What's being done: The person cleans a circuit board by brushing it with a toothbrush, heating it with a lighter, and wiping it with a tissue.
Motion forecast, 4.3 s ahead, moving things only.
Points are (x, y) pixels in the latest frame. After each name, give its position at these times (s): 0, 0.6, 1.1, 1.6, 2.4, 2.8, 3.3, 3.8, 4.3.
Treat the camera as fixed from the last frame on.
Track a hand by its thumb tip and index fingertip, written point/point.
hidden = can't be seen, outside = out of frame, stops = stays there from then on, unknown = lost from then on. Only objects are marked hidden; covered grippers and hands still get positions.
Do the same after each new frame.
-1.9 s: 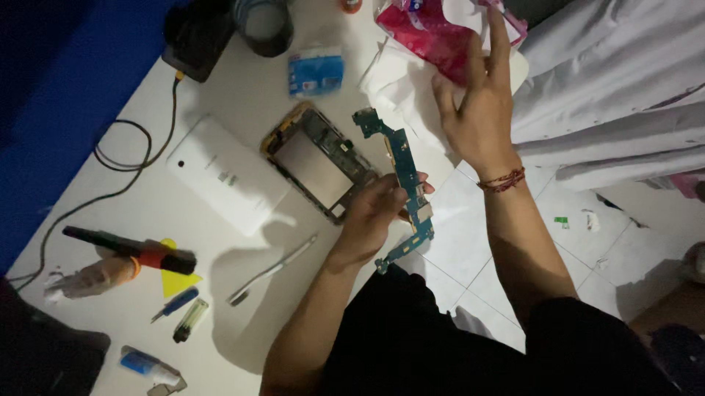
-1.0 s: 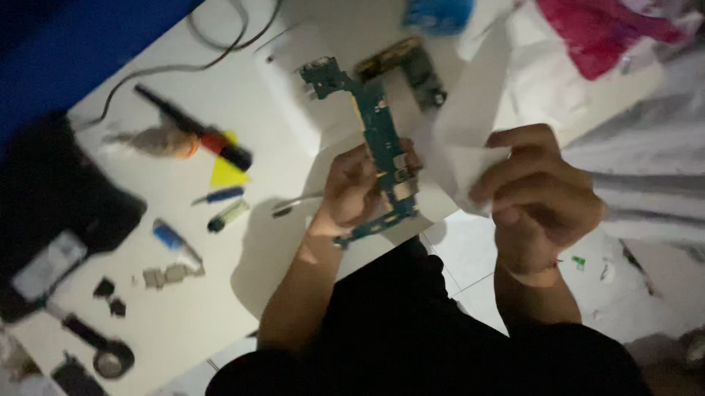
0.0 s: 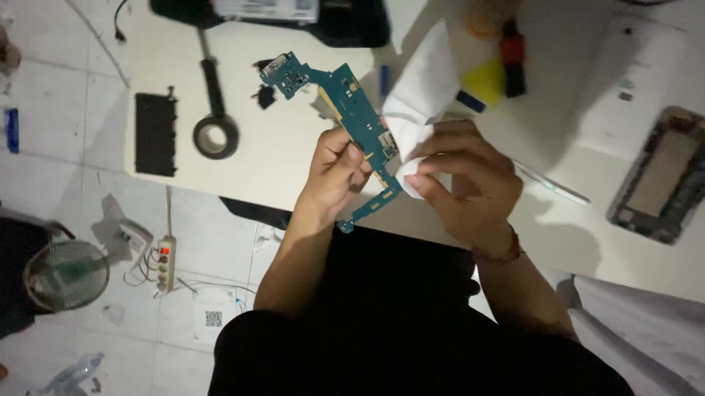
green circuit board: (361, 123) (223, 132) (229, 125) (220, 128) (228, 127) (266, 126) (262, 133) (295, 160) (292, 144)
white tissue: (419, 105) (270, 162) (291, 165) (288, 147) (306, 139) (290, 141) (301, 118) (290, 138) (294, 145)
left hand: (352, 150)/(381, 132) (228, 163)/(255, 129) (223, 154)/(254, 121) (222, 154)/(250, 123) (221, 154)/(260, 129) (261, 163)/(293, 143) (250, 155)/(283, 143) (276, 164)/(307, 155) (280, 158)/(307, 163)
right hand: (404, 176)/(416, 167) (259, 164)/(258, 138) (273, 150)/(287, 154) (283, 139)/(285, 129) (302, 112)/(312, 104) (280, 148)/(294, 138) (297, 111)/(306, 99) (284, 152)/(286, 133) (282, 139)/(288, 130)

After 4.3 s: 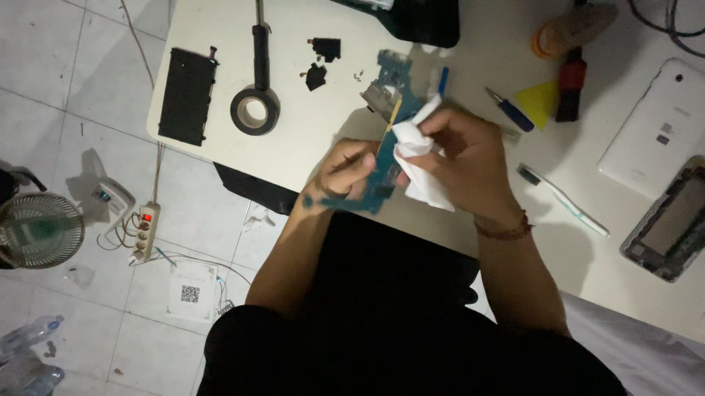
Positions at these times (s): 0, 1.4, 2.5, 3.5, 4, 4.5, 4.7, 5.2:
green circuit board: (388, 148) (379, 196) (376, 139) (346, 132) (344, 141) (342, 135) (332, 135) (335, 135)
white tissue: (419, 160) (406, 144) (486, 131) (447, 151) (417, 173) (433, 177) (444, 170) (409, 193)
left hand: (374, 160)/(393, 171) (380, 171)/(398, 172) (360, 162)/(398, 154) (358, 160)/(370, 122) (360, 173)/(376, 134) (352, 166)/(372, 131) (348, 166)/(359, 129) (363, 162)/(362, 124)
right hand: (408, 150)/(417, 143) (399, 178)/(411, 165) (479, 119)/(498, 117) (447, 170)/(458, 148) (404, 171)/(408, 149) (435, 166)/(428, 150) (451, 156)/(443, 148) (409, 165)/(403, 171)

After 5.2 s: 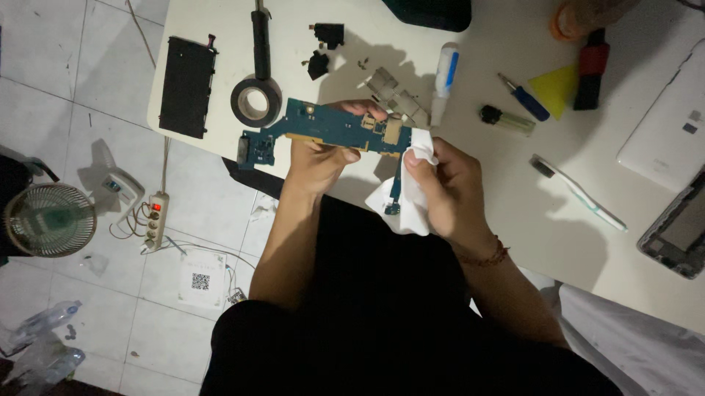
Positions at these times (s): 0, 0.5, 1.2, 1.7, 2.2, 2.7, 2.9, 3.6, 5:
green circuit board: (334, 126) (335, 123) (332, 120) (333, 122) (339, 131) (315, 123) (319, 124) (336, 122) (361, 134)
white tissue: (412, 187) (405, 187) (398, 193) (403, 184) (403, 183) (461, 165) (464, 171) (408, 167) (429, 142)
left hand: (363, 155)/(362, 114) (365, 145)/(356, 105) (362, 141)/(345, 97) (355, 146)/(338, 99) (368, 158)/(355, 111) (329, 148)/(325, 98) (333, 150)/(333, 97) (363, 145)/(350, 105) (369, 163)/(383, 136)
right hand: (412, 157)/(406, 164) (399, 160)/(389, 158) (400, 163)/(388, 165) (423, 149)/(399, 151) (403, 165)/(396, 159) (476, 149)/(477, 122) (468, 159)/(461, 147) (410, 180)/(414, 167) (427, 159)/(424, 149)

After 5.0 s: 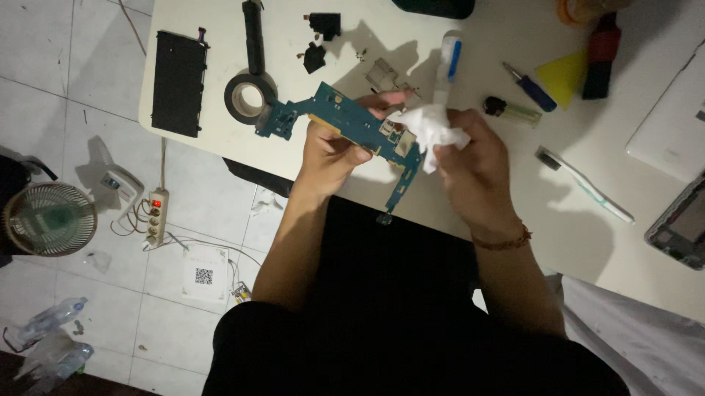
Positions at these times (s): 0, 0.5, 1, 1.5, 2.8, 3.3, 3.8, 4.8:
green circuit board: (358, 124) (378, 126) (393, 131) (399, 149) (407, 187) (398, 149) (416, 150) (424, 137)
white tissue: (430, 130) (408, 145) (406, 153) (424, 133) (449, 116) (599, 134) (603, 129) (603, 129)
small white bottle with blue label: (448, 66) (448, 66) (448, 66) (448, 66) (448, 66) (448, 66) (448, 66) (508, 89)
left hand: (368, 154)/(381, 126) (386, 163)/(404, 137) (388, 179)/(406, 153) (384, 178)/(408, 158) (385, 202)/(400, 203) (398, 164)/(411, 139) (399, 162)/(405, 135) (414, 162)/(414, 129)
right hand: (428, 148)/(425, 137) (409, 160)/(413, 152) (403, 179)/(416, 166) (423, 148)/(421, 141) (449, 132)/(457, 120) (588, 134)/(610, 111) (565, 122)/(590, 89) (499, 105)/(510, 86)

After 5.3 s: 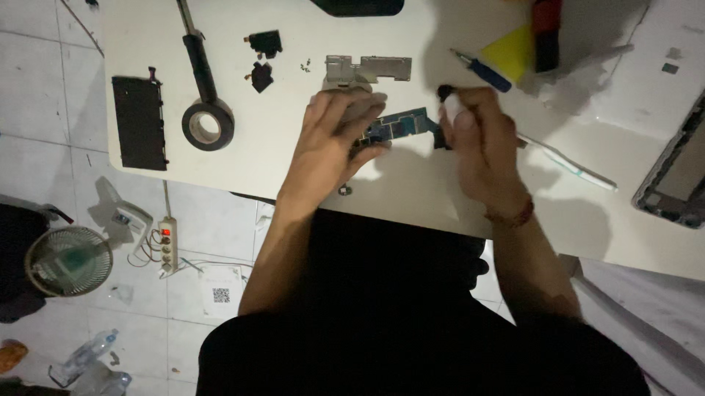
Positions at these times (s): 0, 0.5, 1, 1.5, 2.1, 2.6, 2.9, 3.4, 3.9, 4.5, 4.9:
green circuit board: (391, 128) (358, 129) (358, 126) (371, 122) (372, 126) (373, 127) (365, 130) stops
small white bottle with blue label: (455, 110) (396, 142) (390, 136) (453, 117) (474, 127) (447, 124) (414, 136) (404, 147) (386, 152) (388, 148) (400, 122)
left hand: (387, 157)/(380, 108) (341, 183)/(315, 125) (343, 181)/(321, 124) (354, 165)/(333, 118) (358, 149)/(349, 117) (354, 152)/(341, 116) (354, 152)/(341, 120) (357, 153)/(345, 122) (355, 153)/(344, 121) (356, 154)/(344, 122) (349, 184)/(336, 125)
right hand: (466, 111)/(453, 111) (373, 137)/(401, 131) (374, 130)/(406, 113) (444, 119)/(467, 94) (460, 137)/(471, 109) (433, 132)/(434, 94) (415, 136)/(394, 103) (380, 144)/(403, 160) (363, 154)/(388, 148) (365, 152)/(387, 139) (386, 132)/(388, 100)

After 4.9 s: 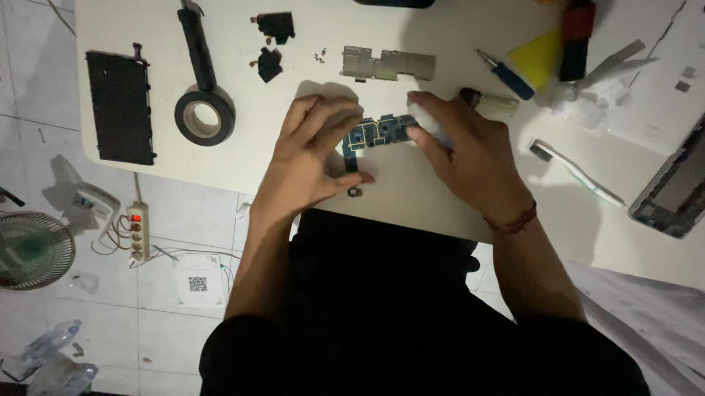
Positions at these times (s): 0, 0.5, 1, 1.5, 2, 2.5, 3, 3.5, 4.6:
small white bottle with blue label: (431, 125) (424, 133) (417, 135) (453, 126) (493, 115) (467, 49) stops
white toothbrush: (577, 173) (577, 173) (577, 173) (577, 173) (577, 173) (577, 173) (577, 173) (565, 164) (436, 126)
left hand: (364, 185)/(355, 122) (358, 193)/(345, 124) (358, 192)/(347, 125) (358, 191)/(347, 125) (365, 173)/(346, 120) (372, 154)/(362, 118) (373, 151)/(361, 116) (349, 153)/(331, 112) (355, 201)/(331, 125)
right hand: (412, 134)/(417, 100) (410, 143)/(409, 106) (415, 136)/(401, 115) (388, 162)/(379, 137) (482, 124)/(499, 82) (451, 62)/(466, 33) (505, 97)/(524, 68) (551, 167)/(567, 153) (442, 139)/(442, 125)

